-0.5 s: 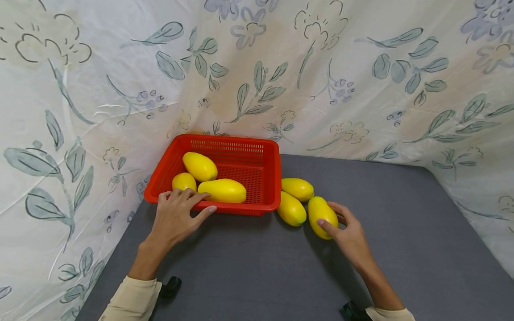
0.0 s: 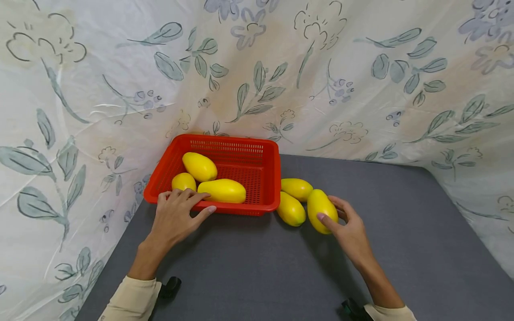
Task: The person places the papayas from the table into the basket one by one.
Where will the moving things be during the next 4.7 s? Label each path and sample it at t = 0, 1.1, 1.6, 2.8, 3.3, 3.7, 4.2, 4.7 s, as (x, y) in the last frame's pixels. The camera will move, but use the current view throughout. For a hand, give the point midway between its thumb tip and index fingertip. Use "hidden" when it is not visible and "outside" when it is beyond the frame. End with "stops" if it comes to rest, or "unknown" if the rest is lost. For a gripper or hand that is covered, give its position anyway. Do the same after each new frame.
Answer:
yellow papaya: (321, 211) (308, 198) (296, 191) (251, 185) stops
right hand: (326, 204) (313, 192) (303, 187) (296, 191) (300, 192) (301, 194) stops

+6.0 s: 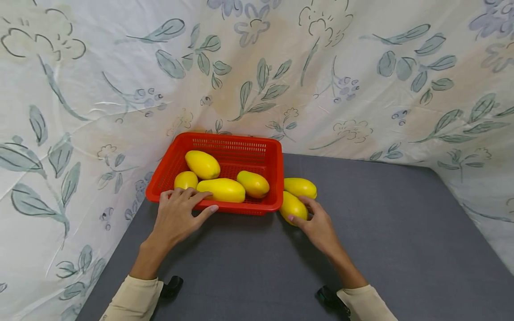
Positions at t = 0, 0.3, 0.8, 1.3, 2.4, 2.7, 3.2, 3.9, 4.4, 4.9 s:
yellow papaya: (293, 208) (294, 207) (295, 208) (298, 205) (304, 196) (305, 195) (302, 190) (291, 186) (281, 186) (258, 190)
right hand: (295, 207) (296, 207) (298, 208) (303, 205) (310, 196) (311, 194) (310, 190) (298, 187) (290, 187) (291, 189)

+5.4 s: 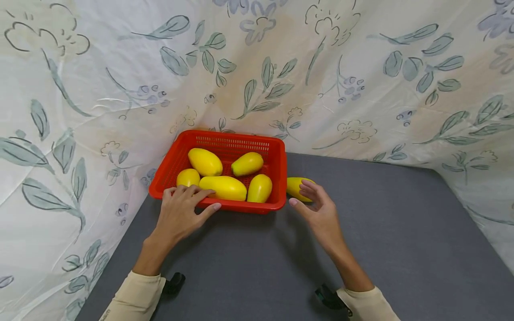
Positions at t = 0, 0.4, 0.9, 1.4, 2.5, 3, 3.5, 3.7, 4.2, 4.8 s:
right hand: (299, 190) (304, 189) (309, 187) (312, 186) (312, 186) (309, 186) (307, 188) (308, 188) stops

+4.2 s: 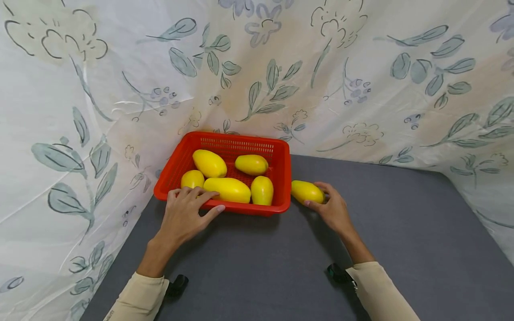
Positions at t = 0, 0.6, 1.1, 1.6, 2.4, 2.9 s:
yellow papaya: (308, 193) (308, 195) (313, 192) (316, 186) (301, 179) hidden
right hand: (312, 193) (314, 195) (319, 192) (323, 187) (308, 181) unknown

